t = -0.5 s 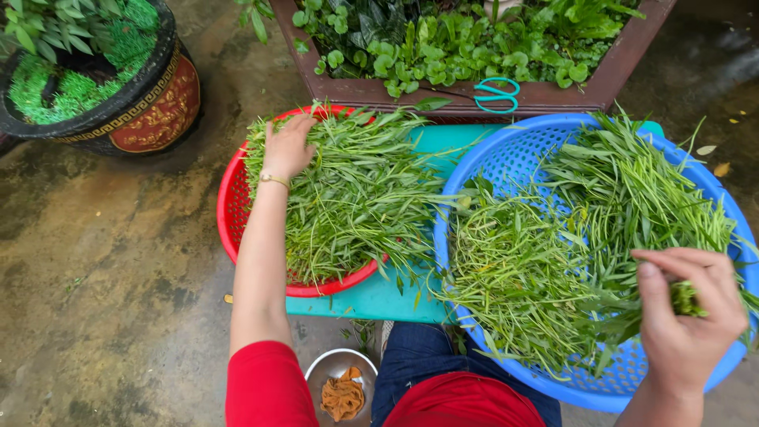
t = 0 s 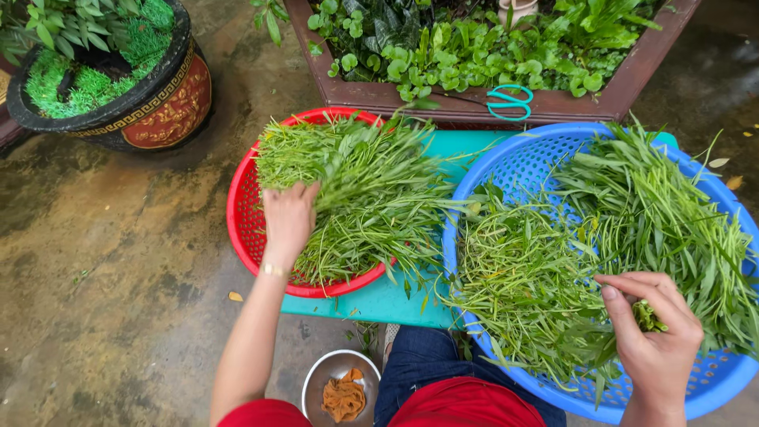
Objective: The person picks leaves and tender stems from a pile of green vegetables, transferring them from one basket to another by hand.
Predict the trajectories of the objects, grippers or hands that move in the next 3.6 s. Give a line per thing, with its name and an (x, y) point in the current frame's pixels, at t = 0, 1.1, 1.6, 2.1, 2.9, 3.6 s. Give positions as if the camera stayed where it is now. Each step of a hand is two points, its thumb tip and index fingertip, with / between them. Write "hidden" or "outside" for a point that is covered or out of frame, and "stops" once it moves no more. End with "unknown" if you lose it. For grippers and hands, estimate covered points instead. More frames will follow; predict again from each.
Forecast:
bunch of water spinach stems: (629, 323) (580, 313) (572, 328) (586, 320) (599, 294) (670, 298)
single leafy water spinach stem: hidden hidden (373, 224) (345, 153) (530, 251) hidden
left hand: (313, 211)/(316, 185) (349, 252)/(346, 245) (346, 250)/(341, 245) (342, 236)/(341, 230) (481, 284)/(481, 278) (353, 238)/(343, 235)
right hand: (608, 287)/(608, 279) (556, 285)/(552, 274) (567, 283)/(563, 275) (590, 273)/(584, 271) (523, 299)/(501, 266) (671, 254)/(661, 253)

